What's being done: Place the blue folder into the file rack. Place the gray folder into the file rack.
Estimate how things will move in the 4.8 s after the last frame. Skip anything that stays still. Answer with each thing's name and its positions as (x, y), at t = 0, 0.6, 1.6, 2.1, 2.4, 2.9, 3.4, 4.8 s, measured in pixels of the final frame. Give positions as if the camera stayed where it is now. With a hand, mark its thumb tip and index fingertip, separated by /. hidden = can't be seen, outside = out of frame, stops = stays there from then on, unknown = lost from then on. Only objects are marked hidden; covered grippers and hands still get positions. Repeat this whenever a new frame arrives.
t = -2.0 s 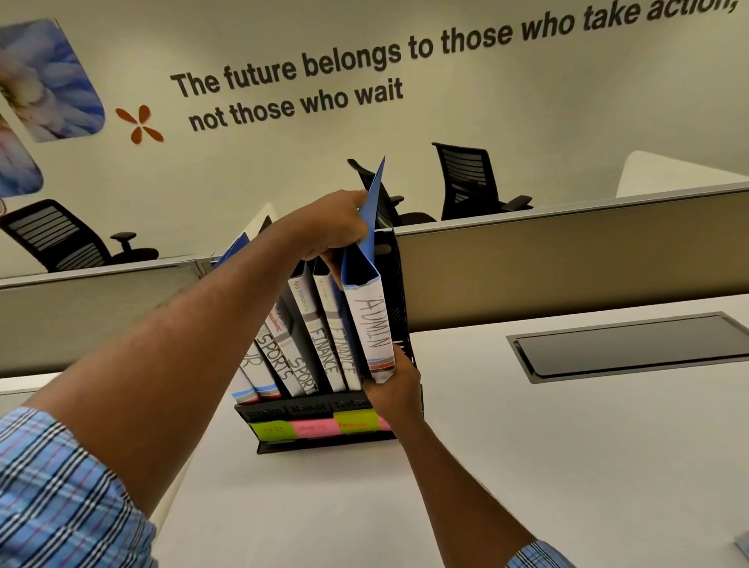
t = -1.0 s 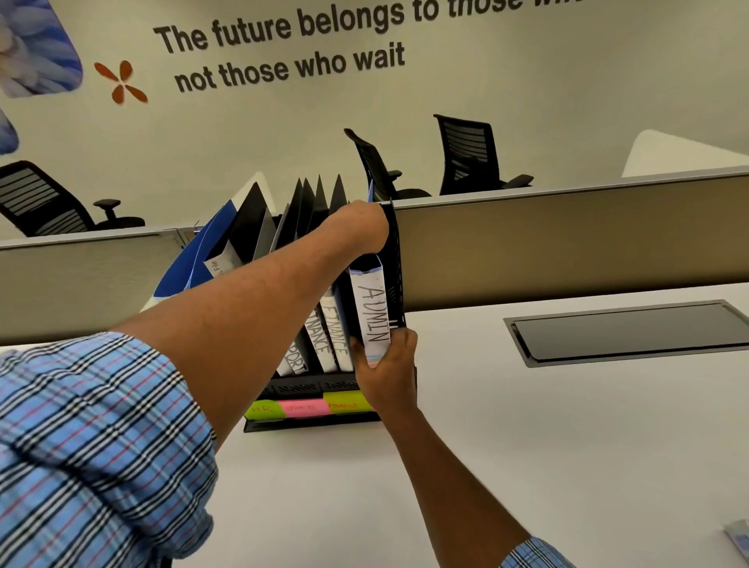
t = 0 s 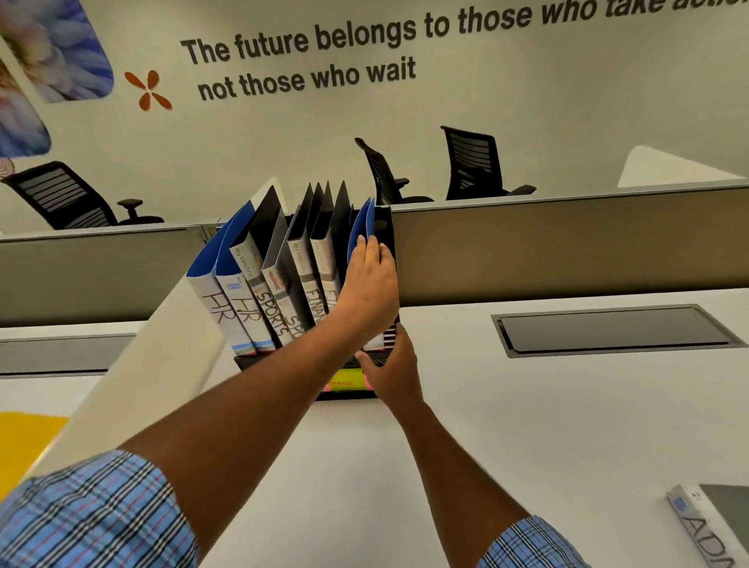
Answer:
blue ADMIN folder: (365, 263) (363, 285) stops
gray ADMIN folder: (716, 529) (716, 529) (716, 529) outside outside outside outside (494, 393)
left hand: (385, 282)/(380, 241) (453, 492)/(440, 467) outside outside outside outside outside (605, 557)/(503, 425)
right hand: (356, 353)/(392, 326) (441, 507)/(436, 511) outside outside outside outside outside (463, 500)/(498, 452)

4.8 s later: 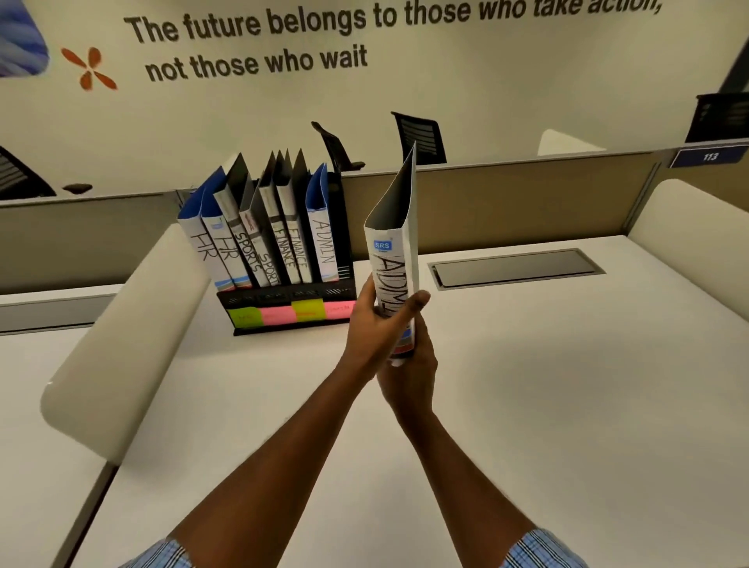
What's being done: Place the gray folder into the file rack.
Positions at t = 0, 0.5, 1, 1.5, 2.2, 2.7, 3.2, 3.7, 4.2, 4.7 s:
gray ADMIN folder: (394, 255) (351, 188) (332, 173) (327, 170) (336, 190) (335, 191) (334, 185) (334, 193) (337, 222) (338, 224)
left hand: (428, 292)/(399, 271) (362, 97)/(333, 124) (323, 124)/(327, 97) (317, 116)/(327, 107) (320, 138)/(324, 136) (325, 146)/(330, 141) (329, 150)/(329, 149) (325, 150)/(328, 158) (327, 183)/(322, 184) (340, 178)/(328, 181)
right hand: (384, 332)/(407, 307) (358, 277)/(373, 243) (333, 252)/(347, 223) (322, 256)/(342, 241) (332, 264)/(339, 259) (337, 268)/(337, 261) (324, 232)/(338, 218) (334, 232)/(337, 227) (339, 262)/(343, 259) (340, 269)/(344, 267)

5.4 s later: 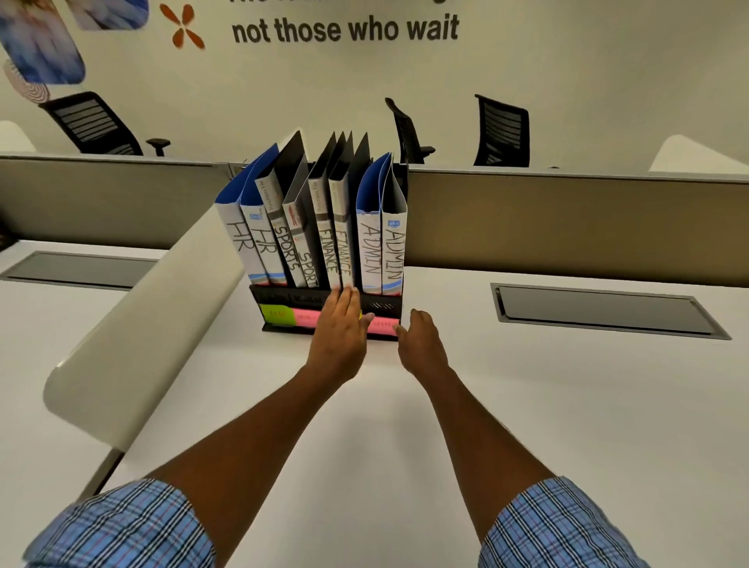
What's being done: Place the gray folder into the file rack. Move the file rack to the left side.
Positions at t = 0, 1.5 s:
left hand: (366, 313)/(353, 288) (281, 284)/(267, 281)
right hand: (398, 326)/(409, 315) (381, 313)/(397, 295)

